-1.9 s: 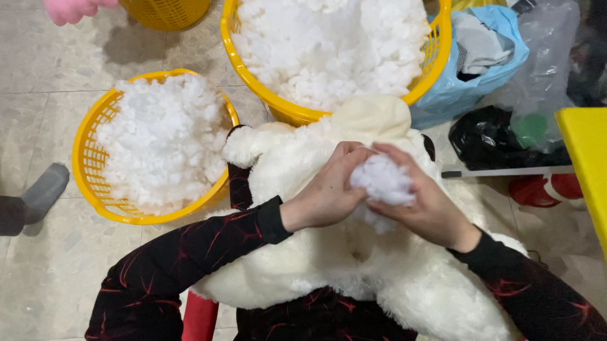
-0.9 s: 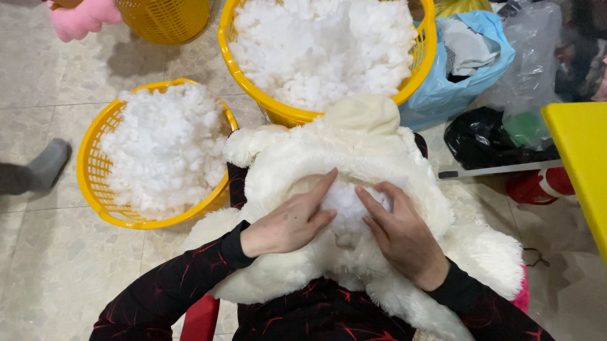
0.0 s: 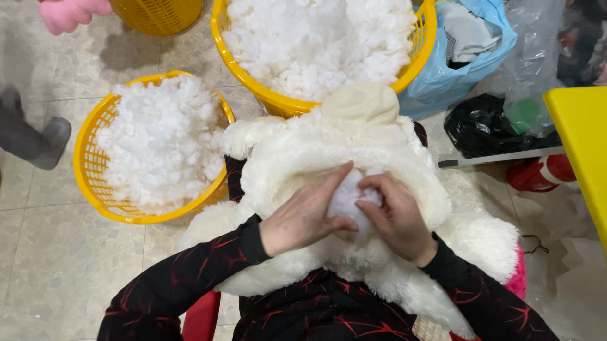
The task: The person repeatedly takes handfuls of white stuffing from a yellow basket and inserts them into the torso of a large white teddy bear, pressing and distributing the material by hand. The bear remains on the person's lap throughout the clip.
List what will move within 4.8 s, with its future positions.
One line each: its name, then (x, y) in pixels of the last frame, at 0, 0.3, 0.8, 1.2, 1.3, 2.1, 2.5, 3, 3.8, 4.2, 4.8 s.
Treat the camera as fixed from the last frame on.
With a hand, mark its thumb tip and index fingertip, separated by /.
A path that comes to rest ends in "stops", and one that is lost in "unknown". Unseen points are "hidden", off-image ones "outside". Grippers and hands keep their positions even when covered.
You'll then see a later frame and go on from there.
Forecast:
large white teddy bear: (341, 204) (341, 204) (346, 205) (344, 197) (343, 195) (371, 198) (370, 200) (360, 197) (351, 181) (346, 184) (341, 207)
handful of white stuffing: (353, 197) (345, 206) (341, 196) (342, 205) (344, 212) (353, 192) stops
left hand: (348, 221)/(349, 168) (317, 195)/(318, 190) (318, 222)/(338, 189) (309, 228)/(306, 226) (313, 228)/(316, 221) (391, 128)/(389, 91) (384, 101)/(378, 79) (349, 103)/(331, 91) (322, 169)/(328, 134) (318, 130)/(313, 121) (348, 150)/(321, 141)
right hand: (361, 207)/(362, 188) (369, 205)/(367, 198) (347, 240)/(335, 221) (363, 241)/(352, 226) (386, 211)/(375, 200) (453, 125)/(446, 115) (449, 137)/(451, 121) (435, 113)/(439, 121) (405, 164)/(399, 153) (398, 149)/(395, 126) (393, 196)/(368, 173)

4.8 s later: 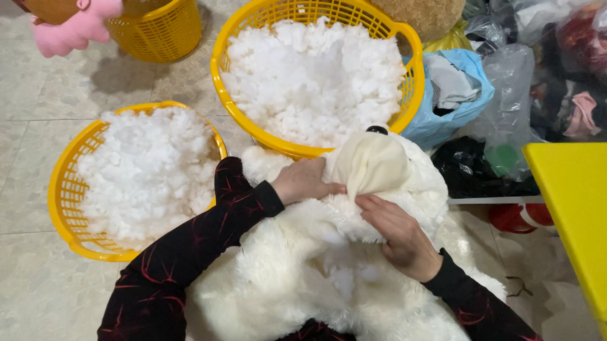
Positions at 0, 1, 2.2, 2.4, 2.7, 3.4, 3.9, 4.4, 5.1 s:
large white teddy bear: (341, 251) (350, 262) (366, 242) (359, 246) (357, 254) (345, 245) stops
handful of white stuffing: hidden hidden hidden hidden hidden hidden (325, 109) (339, 86) (376, 64)
left hand: (345, 189)/(319, 178) (343, 205)/(348, 190) (344, 190)/(334, 141) (353, 215)/(362, 186) (353, 210)/(359, 192) (325, 140)/(320, 139) (309, 113)/(313, 113) (326, 82)/(325, 80) (283, 60)/(276, 54)
right hand: (390, 236)/(366, 213) (449, 268)/(430, 239) (421, 154)/(441, 110) (405, 178)/(401, 165) (386, 182)/(384, 185) (366, 125)/(372, 113) (343, 112)/(339, 110) (349, 85)/(354, 68) (386, 64)/(393, 45)

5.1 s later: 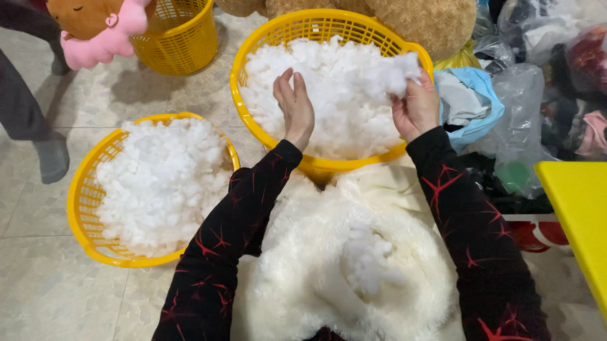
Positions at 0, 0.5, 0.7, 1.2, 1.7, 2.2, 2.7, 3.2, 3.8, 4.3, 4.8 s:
handful of white stuffing: (391, 78) (393, 229) (386, 255) (371, 256) (374, 262) (369, 258) (360, 252) (359, 258) (367, 258) (346, 252) (356, 267)
left hand: (299, 72)/(291, 65) (376, 244)/(394, 201) (365, 250)/(377, 231) (325, 236)/(333, 234) (361, 269)/(356, 220) (333, 243)/(339, 242) (343, 258)/(343, 224) (330, 249)/(327, 245) (346, 252)/(344, 246) (343, 299)/(329, 294) (342, 142)/(333, 110)
right hand: (401, 78)/(408, 60) (403, 222)/(392, 194) (395, 267)/(392, 225) (395, 260)/(386, 235) (393, 267)/(390, 224) (393, 255)/(393, 246) (351, 277)/(376, 229) (384, 258)/(383, 242) (386, 256)/(384, 251) (365, 275)/(358, 273) (395, 252)/(384, 239)

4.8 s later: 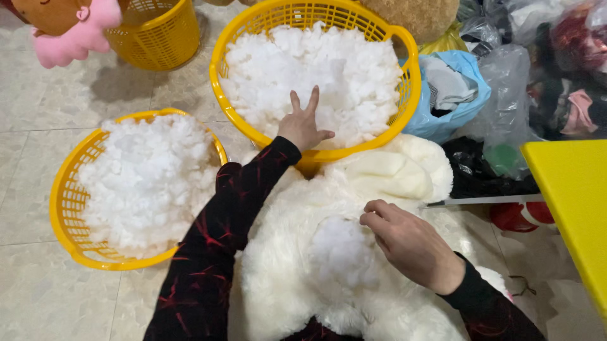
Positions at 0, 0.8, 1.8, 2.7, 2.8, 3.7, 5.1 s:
large white teddy bear: (341, 242) (346, 249) (346, 249) (346, 249) (346, 249) (346, 244) (343, 254)
handful of white stuffing: hidden (307, 75) (364, 72) (358, 235) (359, 238) (342, 239) (338, 244)
left hand: (323, 135)/(311, 103) (292, 72)/(286, 69) (304, 144)/(305, 133) (337, 234)/(338, 227) (338, 234)/(341, 225) (302, 240)/(301, 240) (314, 272)/(322, 206)
right hand: (376, 236)/(365, 225) (345, 119)/(362, 102) (360, 79)/(360, 63) (371, 269)/(385, 212) (364, 281)/(379, 215) (373, 243)/(371, 234) (370, 263)/(363, 220)

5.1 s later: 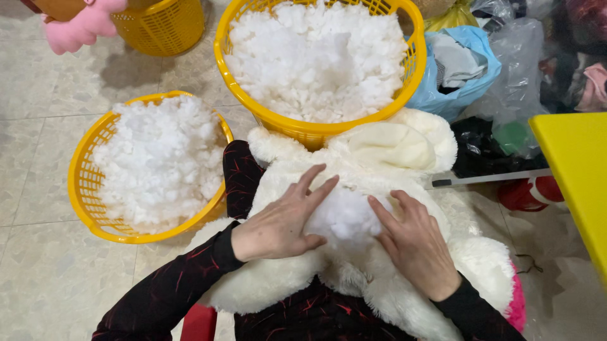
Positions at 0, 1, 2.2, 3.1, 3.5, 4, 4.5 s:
large white teddy bear: (349, 223) (344, 216) (349, 227) (365, 224) (362, 224) (355, 221) (355, 214)
handful of white stuffing: (345, 214) (325, 212) hidden hidden hidden hidden hidden
left hand: (321, 240)/(329, 176) (319, 185)/(315, 180) (344, 201)/(339, 198) (392, 239)/(390, 237) (388, 234)/(382, 235) (338, 165)/(329, 163) (335, 185)/(344, 171)
right hand: (376, 233)/(370, 191) (346, 219)/(347, 209) (383, 238)/(367, 219) (386, 208)/(384, 201) (381, 199)/(376, 192) (399, 253)/(373, 233) (400, 213)/(398, 194)

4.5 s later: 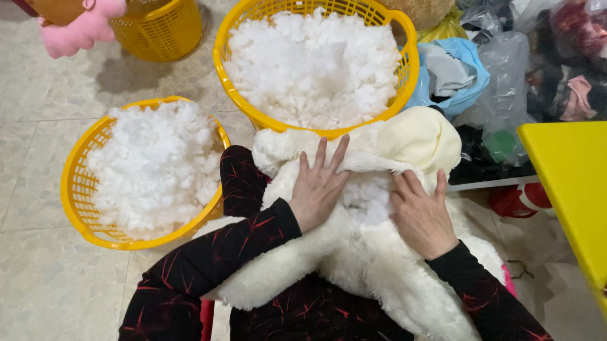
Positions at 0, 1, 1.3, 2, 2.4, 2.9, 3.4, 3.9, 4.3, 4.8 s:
large white teddy bear: (353, 216) (357, 209) (362, 207) (360, 210) (357, 206) (357, 211) (361, 209) (368, 215) (353, 215) (353, 215)
left hand: (333, 187)/(342, 173) (351, 187)/(368, 155) (346, 201)/(372, 160) (384, 210)/(388, 201) (395, 188)/(397, 180) (402, 182)/(405, 175) (360, 209)/(378, 203) (371, 231)/(387, 227) (326, 115)/(340, 100) (339, 92)/(327, 67)
right hand: (397, 214)/(395, 196) (362, 208)/(360, 196) (373, 187)/(366, 169) (426, 168)/(428, 161) (434, 188)/(432, 180) (434, 211)/(428, 203) (411, 175)/(423, 163) (344, 87)/(344, 38) (323, 98)/(322, 86) (345, 83)/(344, 74)

